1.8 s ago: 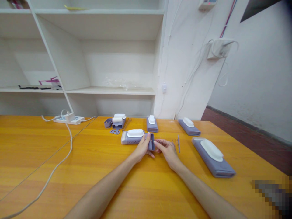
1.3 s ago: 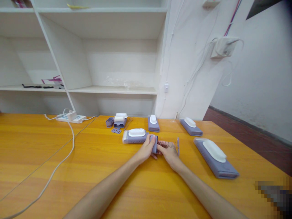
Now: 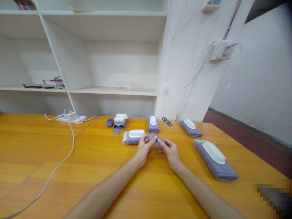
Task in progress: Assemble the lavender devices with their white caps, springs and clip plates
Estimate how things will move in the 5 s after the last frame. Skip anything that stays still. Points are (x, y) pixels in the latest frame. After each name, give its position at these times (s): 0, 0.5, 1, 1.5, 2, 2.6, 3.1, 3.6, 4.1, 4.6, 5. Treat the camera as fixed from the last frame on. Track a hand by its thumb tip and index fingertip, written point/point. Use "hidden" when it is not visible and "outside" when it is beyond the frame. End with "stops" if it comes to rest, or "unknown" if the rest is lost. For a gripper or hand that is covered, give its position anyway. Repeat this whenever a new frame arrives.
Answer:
lavender device with white oval cap: (135, 137) (133, 137) (139, 137) (136, 133) (137, 135) (140, 138) (142, 141) (146, 143) (150, 144) stops
lavender end cap with spring and clip plate: (157, 141) (170, 139) (170, 142) (171, 143) (170, 143) (173, 142) (169, 143) (165, 144) stops
left hand: (155, 138)/(152, 138) (156, 145)/(153, 136) (144, 144)/(137, 132) (141, 139)/(133, 129) (142, 142)/(135, 129) (143, 147)/(138, 132) (145, 150)/(142, 135) (149, 153)/(145, 136) (152, 153)/(149, 137) stops
right hand: (160, 141)/(158, 140) (173, 136)/(172, 136) (173, 136)/(173, 136) (177, 136)/(174, 135) (174, 135)/(170, 133) (175, 136)/(175, 133) (170, 137)/(169, 134) (162, 140)/(164, 134) (162, 139)/(164, 137) stops

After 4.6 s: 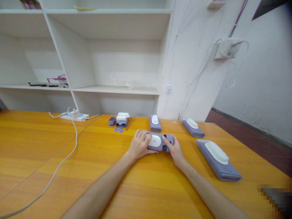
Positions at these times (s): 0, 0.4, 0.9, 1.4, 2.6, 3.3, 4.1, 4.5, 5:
lavender device with white oval cap: (154, 142) (154, 143) (156, 143) (157, 143) (150, 148) (101, 154) (108, 144) stops
lavender end cap with spring and clip plate: (168, 143) (168, 143) (167, 143) (169, 143) (151, 157) (92, 164) (93, 159) stops
white oval cap: (123, 114) (123, 114) (123, 114) (123, 114) (123, 114) (123, 114) (123, 114) (132, 114) (132, 115)
left hand: (156, 151)/(152, 137) (157, 152)/(152, 137) (160, 152)/(155, 139) (157, 153)/(154, 136) (153, 143)/(150, 132) (107, 145)/(111, 137) (132, 115)/(125, 111) (131, 117)/(127, 115) (130, 117)/(126, 115)
right hand: (165, 138)/(166, 136) (163, 139)/(167, 136) (163, 138)/(166, 136) (168, 136)/(169, 134) (155, 147)/(156, 149) stops

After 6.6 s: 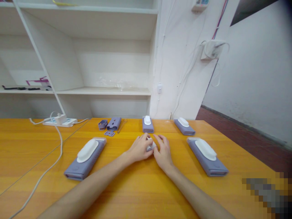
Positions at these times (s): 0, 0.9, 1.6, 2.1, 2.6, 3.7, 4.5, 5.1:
lavender slotted device body: (114, 123) (114, 123) (115, 123) (119, 117) (142, 137) (146, 140) (144, 143) (139, 142)
white oval cap: (152, 144) (153, 144) (162, 141) (163, 140) (165, 139) (168, 144) stops
small white roller: (149, 147) hidden (119, 142) stops
left hand: (153, 149)/(152, 145) (125, 145)/(131, 138) (112, 126)/(114, 126) (118, 122)/(117, 122) (143, 145)/(143, 147) (144, 151)/(148, 141) (141, 153)/(143, 146) (126, 140)/(129, 135)
right hand: (156, 146)/(154, 136) (152, 147)/(151, 142) (162, 146)/(160, 138) (165, 148)/(160, 138) (164, 146)/(161, 137) (154, 146)/(151, 143) (152, 147)/(148, 139) (149, 151)/(145, 146)

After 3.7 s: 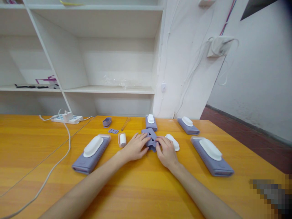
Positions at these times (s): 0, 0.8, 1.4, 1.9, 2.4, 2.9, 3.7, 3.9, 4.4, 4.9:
lavender slotted device body: (150, 138) (148, 140) (144, 139) (141, 139) (141, 139) (141, 139) (141, 139) (146, 140) stops
small white roller: (123, 139) (123, 139) (123, 139) (124, 138) (123, 138) (125, 136) (152, 142) (158, 139) stops
left hand: (147, 149)/(152, 139) (145, 151)/(147, 144) (130, 137)/(133, 133) (124, 140)/(124, 135) (123, 146)/(124, 132) (126, 139)/(126, 133) (155, 144)/(152, 135) (151, 148)/(150, 131) stops
right hand: (158, 144)/(155, 141) (155, 145)/(152, 137) (153, 148)/(149, 144) (153, 148)/(149, 143) (153, 148)/(149, 143) (153, 148)/(149, 143) (153, 145)/(156, 133) (158, 140)/(160, 130) (160, 138)/(162, 131) (157, 140)/(157, 132)

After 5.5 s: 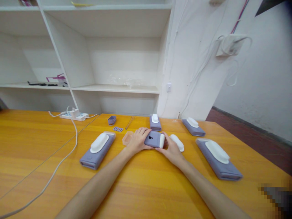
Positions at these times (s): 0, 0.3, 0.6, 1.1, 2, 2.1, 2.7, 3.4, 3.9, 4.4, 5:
small white roller: (162, 141) (162, 141) (162, 141) (160, 135) (161, 133) (161, 133) (160, 137) (160, 137) (162, 138) (163, 139) (166, 140)
clear plastic roller cover: (127, 138) (127, 138) (127, 138) (127, 138) (127, 138) (127, 138) (137, 134) (148, 128) (163, 144) (169, 139) (167, 140)
left hand: (154, 148)/(152, 130) (155, 148)/(153, 130) (155, 148)/(153, 131) (154, 144)/(151, 128) (157, 143)/(151, 128) (157, 143)/(150, 129) (147, 130)/(142, 128) (150, 125)/(145, 123) (161, 140)/(159, 134) (156, 150)/(153, 132) (156, 151)/(153, 132)
right hand: (157, 148)/(161, 132) (158, 147)/(161, 133) (158, 148)/(161, 133) (158, 147)/(159, 134) (170, 139)/(169, 145) (170, 139)/(168, 143) (169, 139)/(166, 138) (163, 143)/(164, 135) (162, 142)/(165, 131) (168, 138)/(168, 131) (162, 140)/(165, 132)

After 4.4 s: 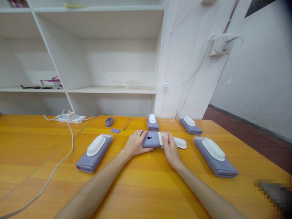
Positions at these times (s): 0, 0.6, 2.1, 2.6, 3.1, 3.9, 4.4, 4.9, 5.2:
lavender slotted device body: (150, 139) (150, 141) (152, 142) (150, 145) stops
white oval cap: (179, 143) (179, 143) (162, 137) (153, 138) stops
left hand: (154, 150)/(150, 133) (153, 151)/(150, 132) (155, 152)/(151, 131) (155, 153)/(151, 131) (150, 140)/(150, 132) (151, 141)/(150, 133) stops
right hand: (165, 138)/(165, 131) (159, 140)/(161, 132) (161, 139)/(160, 133) (157, 142)/(152, 135) (161, 140)/(158, 133) (157, 142)/(158, 135) stops

